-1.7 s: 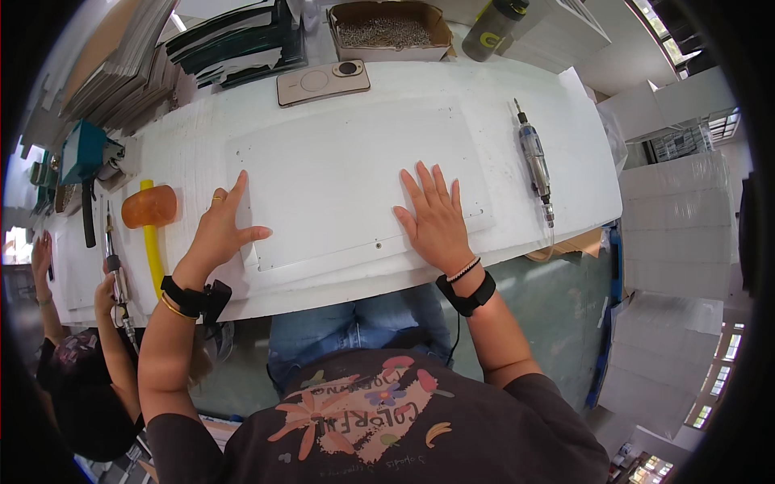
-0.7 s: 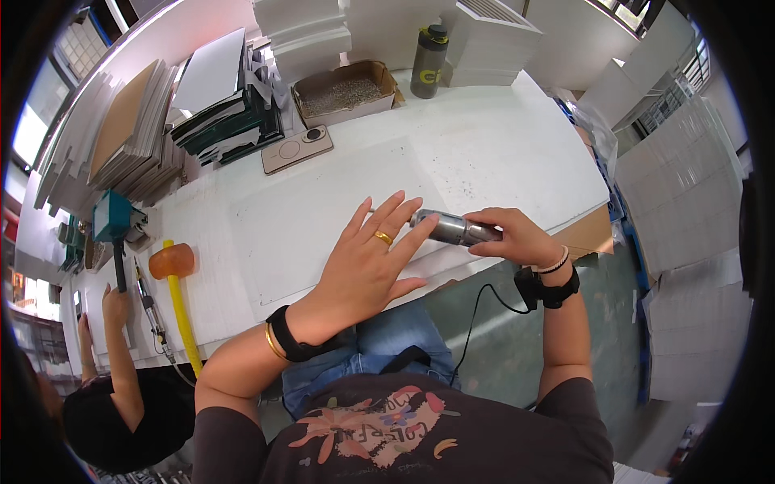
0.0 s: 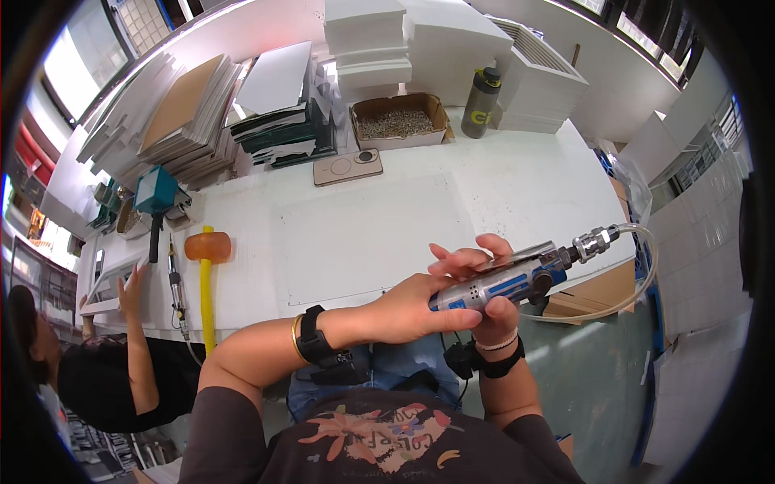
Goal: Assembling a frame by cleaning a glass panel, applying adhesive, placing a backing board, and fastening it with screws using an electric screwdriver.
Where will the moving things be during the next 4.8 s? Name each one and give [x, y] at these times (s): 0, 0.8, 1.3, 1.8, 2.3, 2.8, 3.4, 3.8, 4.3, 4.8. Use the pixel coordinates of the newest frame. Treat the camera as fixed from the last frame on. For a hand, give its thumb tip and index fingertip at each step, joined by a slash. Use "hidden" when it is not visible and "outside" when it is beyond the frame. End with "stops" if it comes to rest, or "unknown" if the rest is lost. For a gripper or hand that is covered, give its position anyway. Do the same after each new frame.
blue and silver powered screwdriver: [503, 284] [524, 245] [504, 230] [498, 235] [495, 228] [368, 266] [245, 300] [235, 296] [240, 289] [249, 286]
left hand: [473, 310]/[459, 304] [410, 132]/[416, 123] [406, 140]/[409, 137] [378, 111]/[382, 113] [364, 136]/[375, 141] [329, 297]/[340, 308] [298, 299]/[307, 323] [292, 297]/[299, 328] [289, 286]/[298, 326] [294, 287]/[299, 324]
right hand: [493, 313]/[481, 243] [501, 274]/[508, 251] [479, 258]/[485, 240] [478, 257]/[485, 241] [486, 242]/[494, 223] [390, 263]/[402, 226] [276, 296]/[297, 259] [264, 290]/[285, 256] [270, 285]/[288, 252] [279, 281]/[296, 248]

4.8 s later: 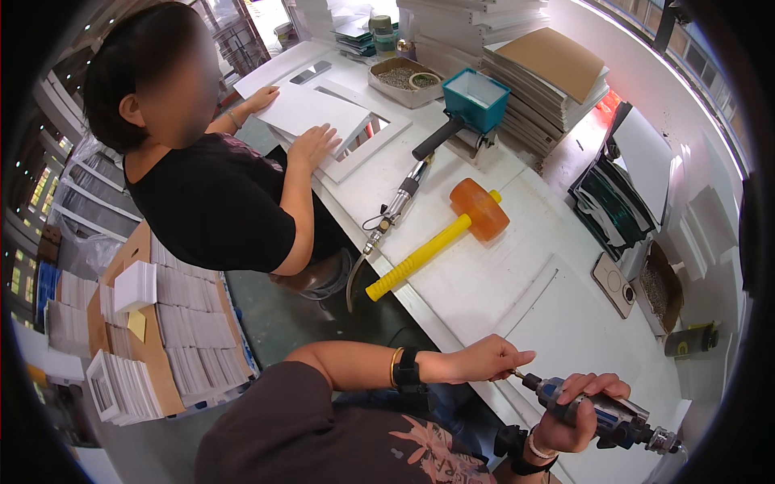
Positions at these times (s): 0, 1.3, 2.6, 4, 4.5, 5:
blue and silver powered screwdriver: [596, 410] [614, 408] hidden [601, 301] [589, 293] [597, 290]
left hand: [534, 352]/[502, 375] [519, 303]/[522, 309] [528, 330]/[549, 290] [519, 332]/[529, 296] [518, 332]/[521, 300] [518, 332]/[525, 295]
right hand: [589, 402]/[609, 384] [610, 402]/[633, 384] unknown

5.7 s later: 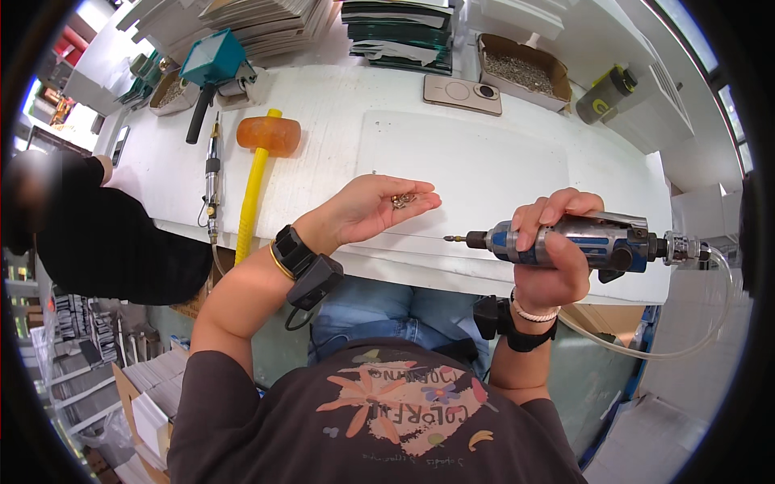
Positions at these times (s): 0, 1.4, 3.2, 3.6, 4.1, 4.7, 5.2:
blue and silver powered screwdriver: [569, 242] [623, 304] [647, 238] [640, 221] [638, 205] [629, 188] [615, 177]
handful of small screws: [403, 200] [492, 246] hidden hidden hidden hidden hidden
left hand: [409, 181]/[427, 189] [504, 213]/[501, 241] [539, 178]/[530, 150] [538, 206]/[533, 152] [539, 223]/[537, 157] stops
right hand: [556, 240]/[575, 204] [607, 299]/[628, 280] [632, 220]/[645, 208] [620, 202]/[634, 194] [616, 190]/[627, 180] [603, 176]/[612, 165] [589, 171]/[597, 157]

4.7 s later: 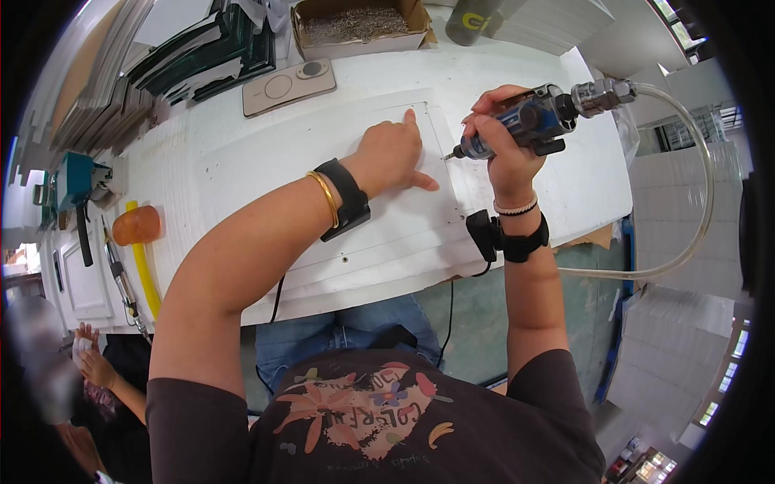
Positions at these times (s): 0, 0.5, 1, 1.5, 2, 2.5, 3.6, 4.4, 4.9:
blue and silver powered screwdriver: [527, 122] [501, 112] [497, 107] [514, 117] [371, 256] [167, 298] [148, 186] [173, 130] [187, 115]
handful of small screws: hidden hidden hidden hidden [252, 255] hidden [216, 251] [218, 266] hidden
left hand: [430, 190]/[404, 115] [432, 191]/[405, 114] [435, 190]/[408, 116] [383, 155]/[389, 167] [245, 228]/[263, 229] [221, 241]/[238, 242] [198, 220]/[220, 219] [211, 250]/[226, 241] [186, 215]/[204, 212]
right hand: [480, 119]/[490, 98] [459, 118]/[465, 94] [458, 114]/[464, 100] [487, 112]/[494, 93] [345, 266]/[360, 184] [172, 305]/[152, 251] [144, 198]/[137, 163] [165, 154]/[159, 138] [175, 138]/[172, 122]

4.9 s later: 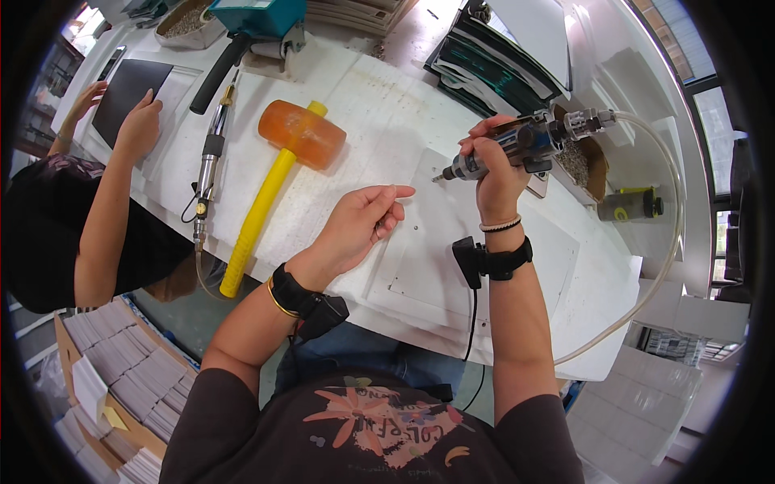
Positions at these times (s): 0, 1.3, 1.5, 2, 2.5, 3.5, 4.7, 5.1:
blue and silver powered screwdriver: [516, 146] [558, 209] [554, 197] [538, 155] [518, 134] [548, 301] [516, 382] [502, 363]
handful of small screws: hidden [411, 222] [406, 221] [383, 237] [371, 246] hidden hidden [375, 312]
left hand: [393, 190]/[409, 202] [425, 182]/[430, 208] [417, 182]/[431, 204] [392, 219]/[408, 222] [383, 217]/[398, 231] [384, 230]/[394, 243] [402, 283]/[411, 300] [380, 272]/[399, 296]
right hand: [480, 140]/[488, 125] [524, 198]/[540, 167] [524, 185]/[539, 158] [498, 146]/[510, 128] [480, 134]/[486, 120] [506, 296]/[531, 255] [479, 374]/[509, 344] [466, 353]/[494, 324]

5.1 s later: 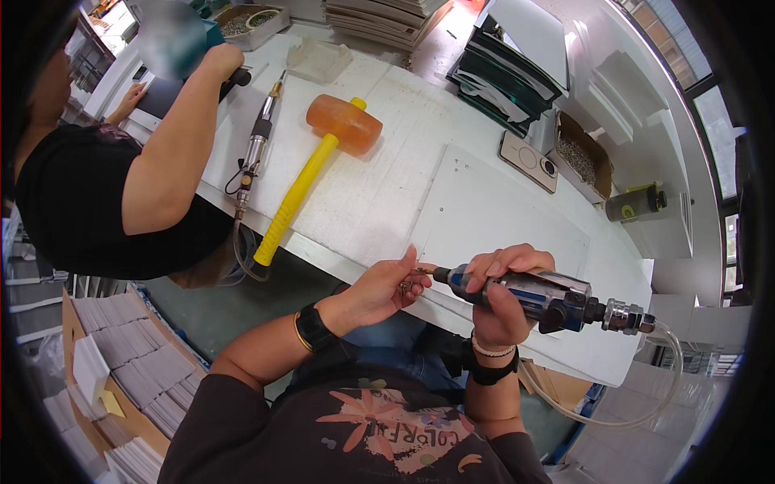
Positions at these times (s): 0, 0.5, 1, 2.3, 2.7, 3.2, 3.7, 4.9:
blue and silver powered screwdriver: [533, 298] [513, 259] [493, 244] [527, 286] [531, 287] [515, 282] [502, 270] [562, 313]
left hand: [412, 248]/[428, 272] [399, 276]/[417, 279] [391, 262]/[408, 268] [404, 245]/[414, 259] [401, 259]/[417, 259] [393, 262]/[410, 259] [392, 255]/[406, 260] [444, 269]/[450, 290]
right hand: [499, 287]/[522, 263] [471, 244]/[491, 225] [445, 239]/[460, 216] [493, 281]/[517, 252] [497, 281]/[520, 254] [472, 271]/[490, 248] [458, 265]/[471, 247] [540, 310]/[558, 283]

